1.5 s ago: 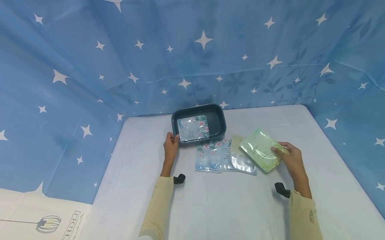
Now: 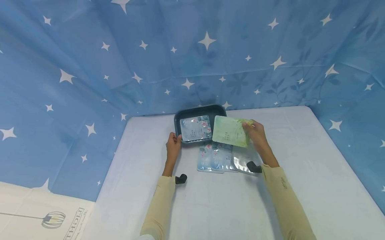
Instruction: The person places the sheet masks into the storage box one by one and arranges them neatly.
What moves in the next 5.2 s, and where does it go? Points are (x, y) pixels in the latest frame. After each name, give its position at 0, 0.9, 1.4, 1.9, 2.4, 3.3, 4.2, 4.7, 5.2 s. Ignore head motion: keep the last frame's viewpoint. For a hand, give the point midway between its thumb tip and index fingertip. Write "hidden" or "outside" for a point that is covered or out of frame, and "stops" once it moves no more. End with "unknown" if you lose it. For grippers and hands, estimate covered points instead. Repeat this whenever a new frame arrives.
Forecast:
green sheet mask packet: (232, 131) (214, 127) (208, 127) (206, 128) (201, 128) (197, 128) stops
right hand: (246, 123) (224, 118) (220, 120) (220, 118) (216, 122) (213, 124) (208, 131) (211, 129) (223, 127)

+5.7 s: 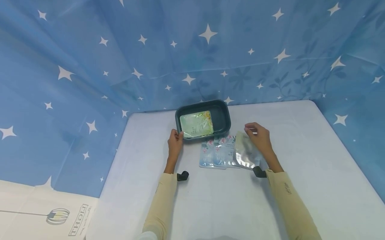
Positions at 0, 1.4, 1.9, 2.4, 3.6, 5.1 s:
right hand: (249, 127) (269, 136) (269, 138) (268, 139) (267, 137) (262, 148)

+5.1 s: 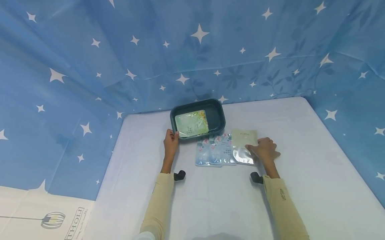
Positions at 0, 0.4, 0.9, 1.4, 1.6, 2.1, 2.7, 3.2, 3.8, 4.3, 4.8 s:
cream and silver sheet mask packet: (244, 147) (243, 146) (246, 145) (246, 145) (246, 145) (247, 143) (245, 142) (245, 138) (245, 136) (236, 130) (222, 124)
right hand: (256, 145) (257, 143) (258, 141) (257, 144) (258, 145) (257, 143) (255, 142) (258, 136) (261, 133) (252, 125) (236, 118)

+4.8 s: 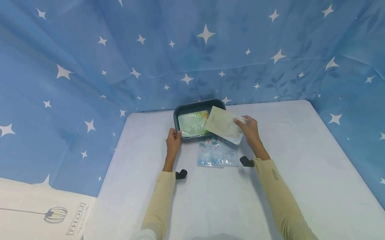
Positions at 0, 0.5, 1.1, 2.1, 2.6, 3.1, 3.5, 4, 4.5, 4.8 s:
cream and silver sheet mask packet: (226, 125) (216, 121) (210, 120) (203, 122) (200, 123) (198, 124) (197, 123) stops
right hand: (240, 119) (227, 114) (218, 111) (213, 113) (210, 113) (216, 114) (217, 117) (213, 119) stops

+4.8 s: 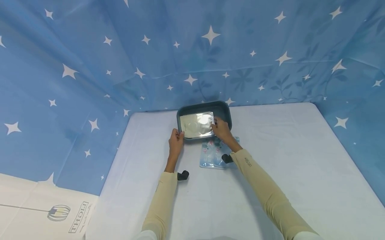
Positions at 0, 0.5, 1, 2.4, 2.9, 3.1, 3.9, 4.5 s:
right hand: (216, 120) (219, 119) (223, 118) (246, 136) (246, 137) (245, 138) (245, 140) (250, 146)

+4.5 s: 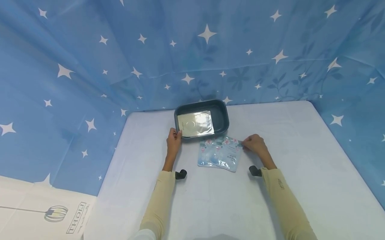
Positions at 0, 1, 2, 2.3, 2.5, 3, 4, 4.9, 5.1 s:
blue floral sheet mask packet: (227, 154) (227, 156) (228, 157) (229, 157) (228, 156) (228, 154) (229, 156) (227, 149) (225, 145)
right hand: (247, 145) (237, 140) (237, 143) (237, 144) (237, 143) (236, 142) (238, 144) (236, 138) (235, 135)

